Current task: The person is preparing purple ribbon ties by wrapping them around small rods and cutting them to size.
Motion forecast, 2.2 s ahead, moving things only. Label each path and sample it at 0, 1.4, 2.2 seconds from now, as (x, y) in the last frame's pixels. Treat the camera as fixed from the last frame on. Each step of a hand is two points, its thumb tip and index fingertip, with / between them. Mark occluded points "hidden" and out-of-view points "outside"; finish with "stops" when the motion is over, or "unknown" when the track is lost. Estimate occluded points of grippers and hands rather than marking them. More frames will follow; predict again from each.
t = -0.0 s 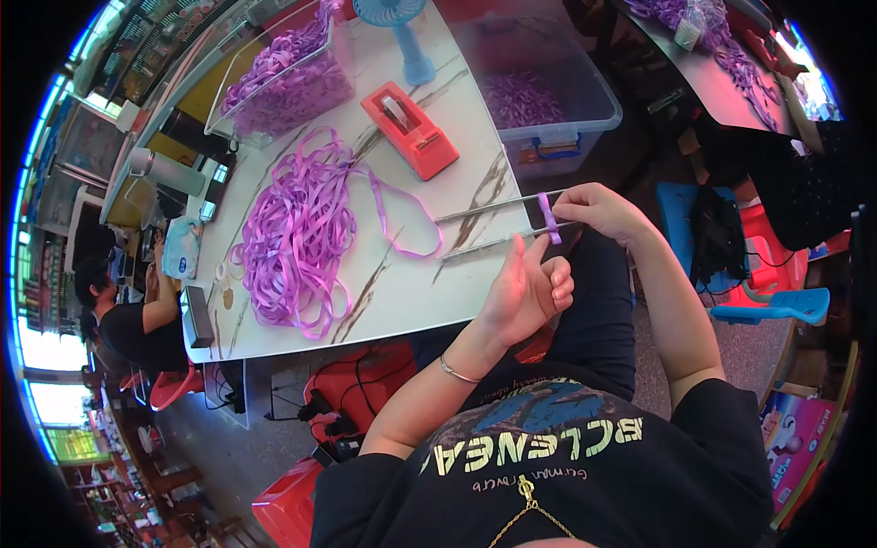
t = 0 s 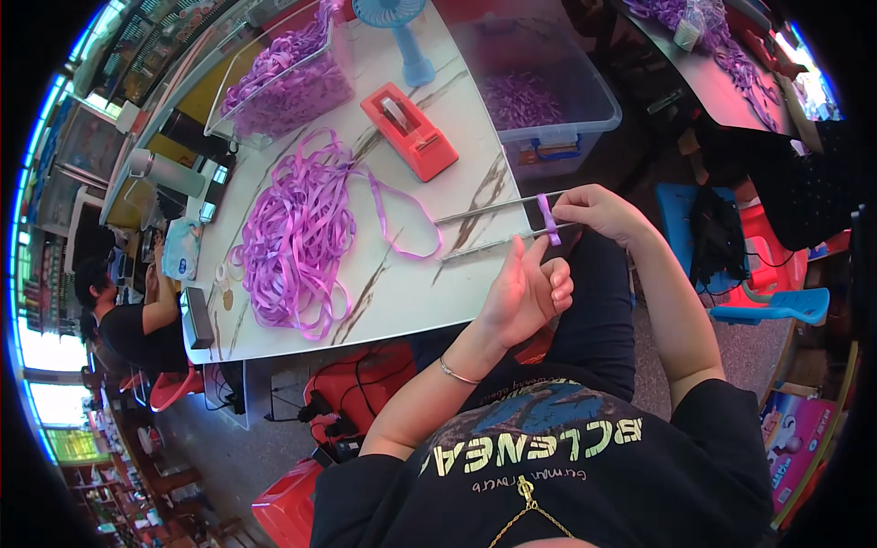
small wound purple ribbon bundle: (550, 219) (549, 217) (587, 243)
left hand: (517, 233)/(563, 234) (595, 516)/(590, 526) (552, 278)/(578, 225)
right hand: (554, 210)/(555, 219) (548, 191)/(527, 208) (584, 240)/(558, 203)

